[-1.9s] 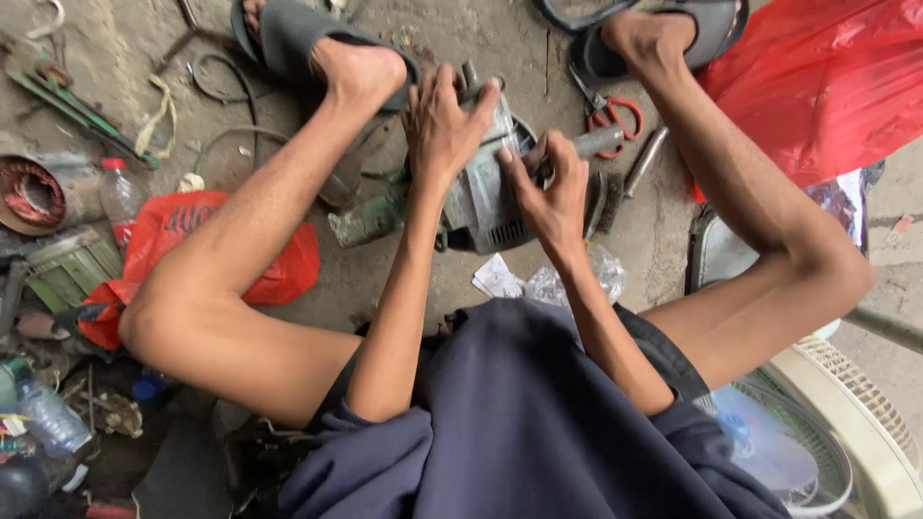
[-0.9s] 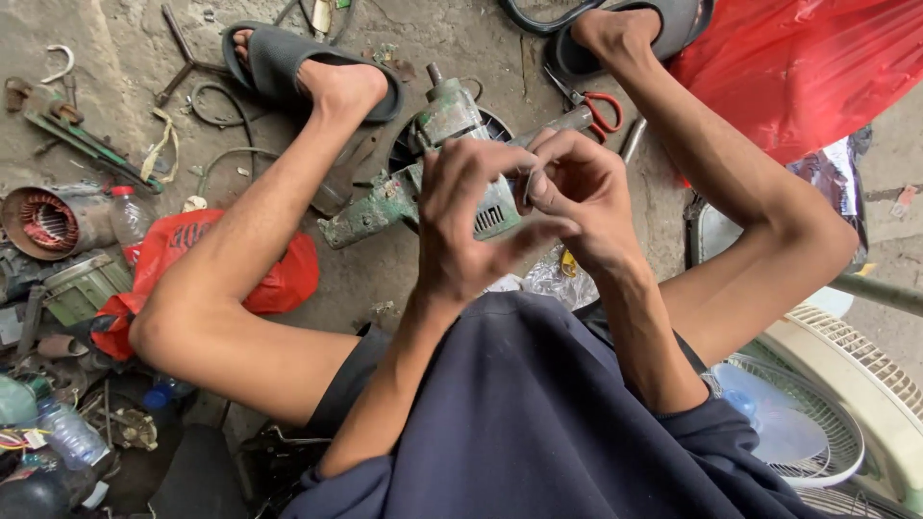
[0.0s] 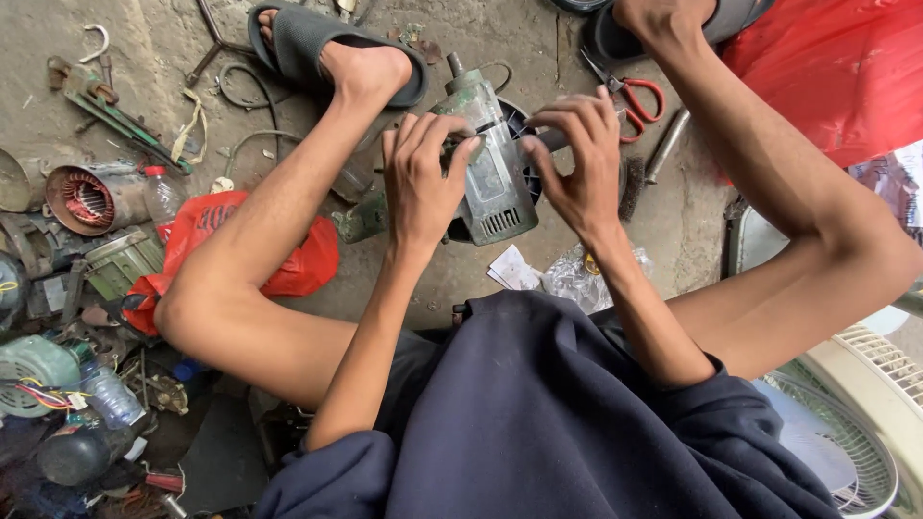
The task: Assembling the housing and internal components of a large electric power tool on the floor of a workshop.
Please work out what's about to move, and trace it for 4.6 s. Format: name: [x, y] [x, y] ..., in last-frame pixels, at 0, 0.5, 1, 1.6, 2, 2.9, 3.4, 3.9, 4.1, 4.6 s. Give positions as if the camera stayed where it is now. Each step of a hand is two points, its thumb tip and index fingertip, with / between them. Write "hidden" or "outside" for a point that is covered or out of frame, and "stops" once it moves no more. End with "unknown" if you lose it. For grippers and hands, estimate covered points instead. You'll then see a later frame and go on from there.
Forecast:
large green and grey electric drill: [485, 161] [485, 161] [485, 161] [484, 177] [484, 180] [484, 179] [482, 183] [476, 184] [481, 178] [482, 164]
small dark grey piece of sandpaper: [534, 231] [537, 233] [511, 161] [496, 136] [498, 137] [496, 131] hidden hidden hidden hidden
left hand: [474, 144]/[467, 136] [525, 234]/[540, 253] [463, 162]/[472, 155] [507, 97]/[466, 105] [501, 100]/[470, 101] [495, 95]/[469, 107] [496, 91]/[470, 102] [495, 91]/[469, 102] [498, 92]/[469, 100] [491, 85]/[465, 96]
right hand: [513, 143]/[525, 124] [535, 209]/[551, 227] [514, 163]/[522, 164] [490, 144]/[508, 148] [493, 149]/[519, 158] [495, 145]/[513, 148] [491, 175]/[490, 150] [485, 194]/[485, 154] [484, 212]/[491, 159] [488, 227]/[494, 172]

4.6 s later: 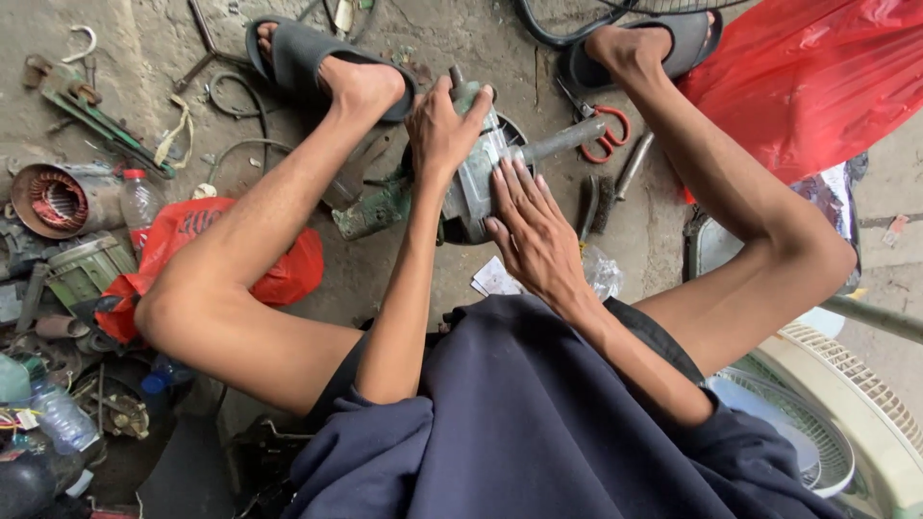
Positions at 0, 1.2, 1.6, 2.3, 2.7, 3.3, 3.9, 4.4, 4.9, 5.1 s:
large green and grey electric drill: [477, 167] [474, 175] stops
left hand: [487, 94]/[461, 106] [487, 96]/[454, 99] [496, 100]/[454, 93] [492, 98]/[458, 85] [491, 105]/[453, 96] [489, 103]/[451, 100] [484, 96]/[447, 90] [491, 96]/[449, 86] [492, 95]/[443, 81] [492, 94]/[444, 81]
right hand: [488, 220]/[494, 167] [509, 218]/[508, 169] [513, 214]/[509, 168] [489, 219]/[494, 168] [498, 237]/[499, 189] [491, 235]/[495, 187] [513, 179]/[519, 152] [517, 208]/[499, 180] [485, 229]/[497, 183] [478, 232]/[499, 181]

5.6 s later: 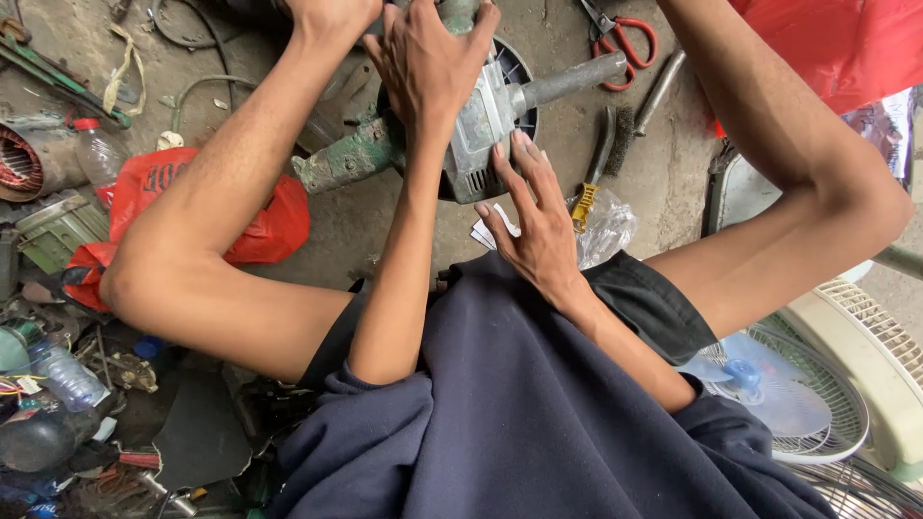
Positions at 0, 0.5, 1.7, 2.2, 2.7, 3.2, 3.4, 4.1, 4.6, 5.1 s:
right hand: [477, 202]/[493, 149] [465, 199]/[492, 137] [466, 203]/[500, 136] [467, 195]/[502, 133] [470, 208]/[502, 144] [467, 217]/[500, 152] [458, 200]/[493, 133] [465, 219]/[498, 152] [463, 195]/[498, 127] [469, 200]/[502, 136]

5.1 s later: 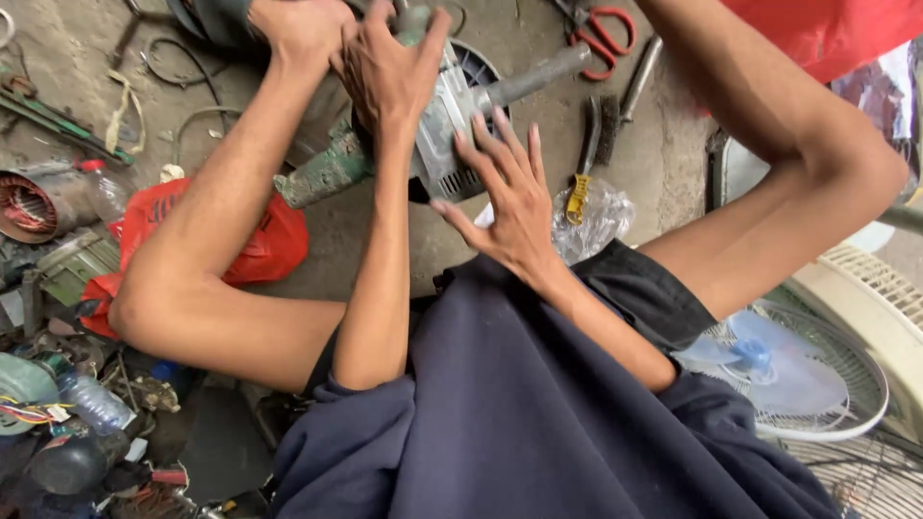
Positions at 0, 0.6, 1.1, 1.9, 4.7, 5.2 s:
large green and grey electric drill: [443, 124] [443, 123] [438, 131] hidden [442, 143] [430, 108]
right hand: [433, 202]/[455, 136] [438, 212]/[459, 148] [431, 215]/[453, 154] [418, 196]/[440, 136] [437, 236]/[452, 171] [417, 198]/[438, 128]

